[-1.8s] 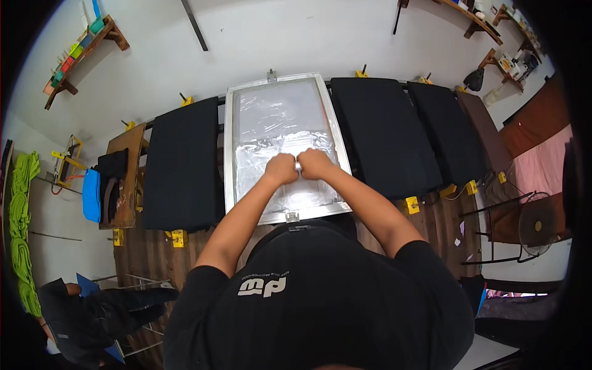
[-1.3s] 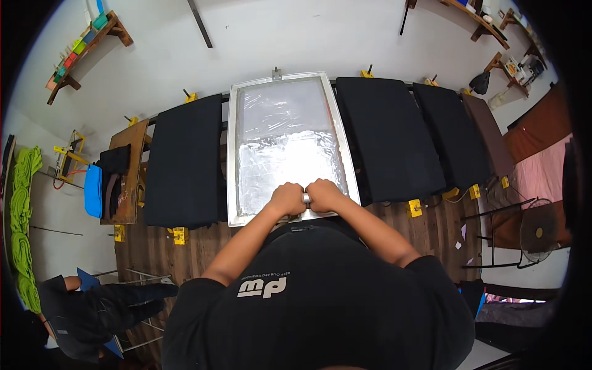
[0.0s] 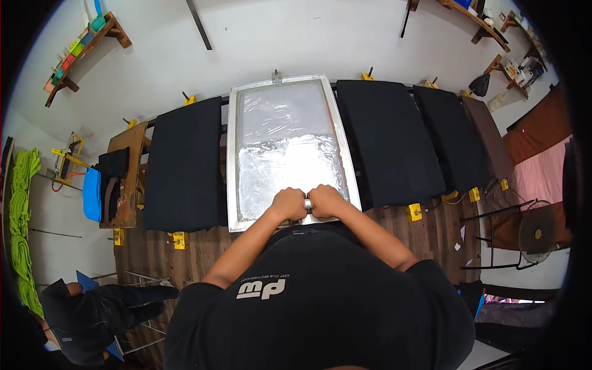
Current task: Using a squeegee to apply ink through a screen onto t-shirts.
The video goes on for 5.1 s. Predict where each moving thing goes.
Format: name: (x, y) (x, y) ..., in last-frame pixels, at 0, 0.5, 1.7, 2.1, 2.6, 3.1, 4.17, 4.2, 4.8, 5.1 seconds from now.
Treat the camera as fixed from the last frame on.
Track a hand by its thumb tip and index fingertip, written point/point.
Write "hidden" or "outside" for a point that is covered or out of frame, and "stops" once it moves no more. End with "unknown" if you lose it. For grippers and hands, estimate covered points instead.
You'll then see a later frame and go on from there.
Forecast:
metal-handled squeegee: (307, 204) (305, 201) (307, 190) (306, 178) (309, 202) (307, 206) (306, 186) (305, 183) (306, 179) (304, 175)
left hand: (300, 208)/(299, 205) (301, 203)/(299, 195) (304, 192)/(301, 186) (299, 185)/(296, 181) (300, 206)/(298, 204) (302, 206)/(302, 198) (298, 195)/(297, 192) (298, 193)/(297, 190) (298, 186)/(297, 181) (295, 182)/(295, 177)
right hand: (316, 208)/(315, 203) (312, 203)/(311, 197) (314, 192)/(313, 186) (315, 184)/(314, 181) (317, 206)/(317, 202) (312, 205)/(310, 198) (315, 193)/(314, 189) (314, 189)/(313, 185) (315, 182)/(311, 179) (313, 180)/(310, 177)

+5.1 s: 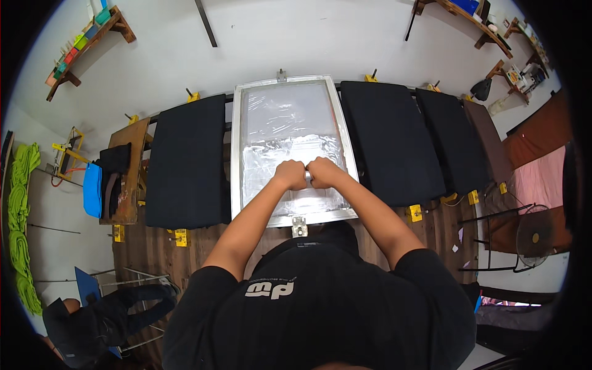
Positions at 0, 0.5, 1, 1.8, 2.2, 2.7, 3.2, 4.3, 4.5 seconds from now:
metal-handled squeegee: (307, 176) (310, 195) (312, 207) (308, 193) (310, 197) (311, 210) (307, 181) (312, 220) (312, 215)
left hand: (299, 182)/(298, 177) (300, 198)/(300, 197) (303, 211)/(301, 208) (299, 199)/(298, 196) (300, 203)/(299, 201) (304, 212)/(303, 208) (297, 186)/(300, 181) (308, 234)/(305, 211) (291, 211)/(280, 189)
right hand: (316, 180)/(313, 177) (320, 198)/(317, 194) (321, 209)/(318, 204) (319, 198)/(315, 195) (320, 201)/(318, 199) (319, 213)/(316, 206) (316, 184)/(314, 181) (318, 234)/(313, 209) (328, 226)/(331, 201)

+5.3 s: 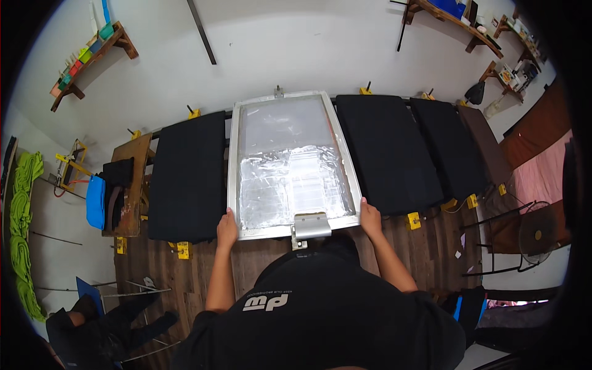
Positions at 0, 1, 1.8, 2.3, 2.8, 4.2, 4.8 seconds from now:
left hand: (228, 208)/(231, 217) (221, 203)/(225, 214) (223, 202)/(230, 214) (220, 203)/(221, 218) (224, 202)/(242, 205) (225, 206)/(234, 214) (228, 207)/(233, 219)
right hand: (364, 198)/(361, 210) (365, 195)/(361, 207) (365, 192)/(353, 200) (359, 197)/(345, 202) (366, 192)/(350, 196) (364, 196)/(351, 199) (360, 199)/(358, 207)

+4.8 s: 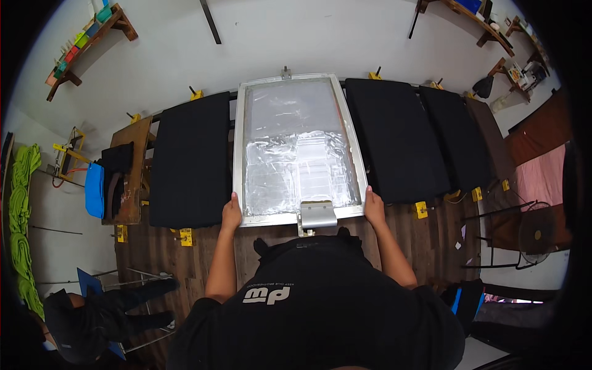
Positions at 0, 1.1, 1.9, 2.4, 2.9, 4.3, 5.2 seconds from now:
metal-handled squeegee: (317, 215) (317, 215) (319, 191) (316, 198) (315, 172) (317, 189) (317, 186)
left hand: (234, 192)/(239, 203) (240, 200)/(231, 203) (315, 201)/(310, 190) (315, 200)/(312, 192) (310, 178)/(307, 171) (309, 193)/(305, 190) (309, 192)/(307, 190)
right hand: (369, 186)/(366, 195) (365, 192)/(370, 189) (323, 199)/(322, 191) (321, 199)/(319, 192) (321, 177)/(319, 171) (324, 193)/(321, 188) (324, 191)/(322, 186)

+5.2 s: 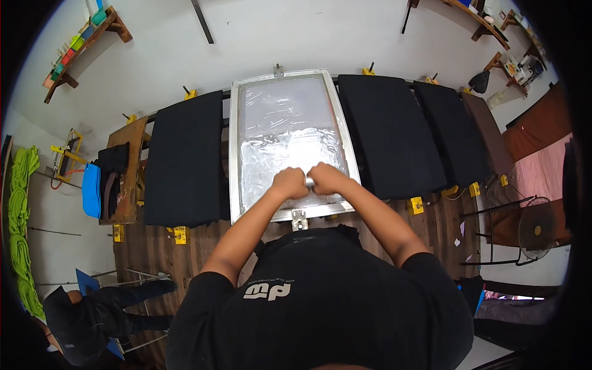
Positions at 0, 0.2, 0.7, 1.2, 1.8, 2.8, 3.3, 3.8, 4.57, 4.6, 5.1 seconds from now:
metal-handled squeegee: (309, 182) (304, 166) (310, 189) (311, 203) (311, 200) (307, 167) (311, 197) (312, 205) (310, 193) (310, 188) (310, 200)
left hand: (302, 189)/(299, 186) (299, 174)/(295, 170) (304, 198)/(299, 195) (305, 206)/(303, 201) (302, 204)/(300, 200) (301, 173)/(298, 170) (305, 203)/(301, 200) (305, 206)/(304, 202) (303, 199)/(298, 196) (303, 197)/(298, 193) (305, 206)/(301, 199)
right hand: (317, 187)/(314, 183) (312, 172)/(311, 167) (318, 195)/(317, 190) (320, 205)/(316, 199) (319, 202)/(316, 198) (314, 171)/(312, 166) (320, 202)/(319, 198) (319, 207)/(317, 201) (318, 196)/(315, 192) (318, 193)/(315, 189) (319, 203)/(313, 198)

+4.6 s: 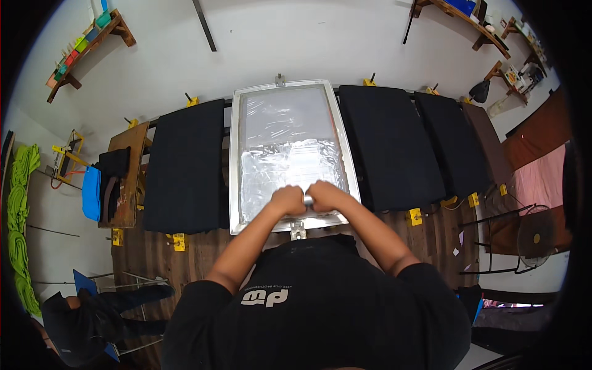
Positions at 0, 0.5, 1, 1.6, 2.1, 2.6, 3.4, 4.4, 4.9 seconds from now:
metal-handled squeegee: (308, 200) (308, 212) (307, 189) (303, 186) (307, 179) (309, 204) (310, 210) (308, 187) (310, 211)
left hand: (301, 208)/(297, 204) (303, 218)/(299, 211) (299, 195)/(296, 190) (299, 189)/(297, 184) (300, 183)/(298, 181) (303, 209)/(298, 205) (301, 214)/(299, 212) (299, 195)/(297, 192) (301, 215)/(300, 212)
right hand: (316, 204)/(313, 200) (317, 214)/(311, 209) (314, 193)/(311, 189) (309, 187)/(307, 184) (315, 183)/(312, 178) (318, 209)/(315, 204) (319, 213)/(316, 209) (315, 193)/(313, 190) (319, 213)/(315, 209)

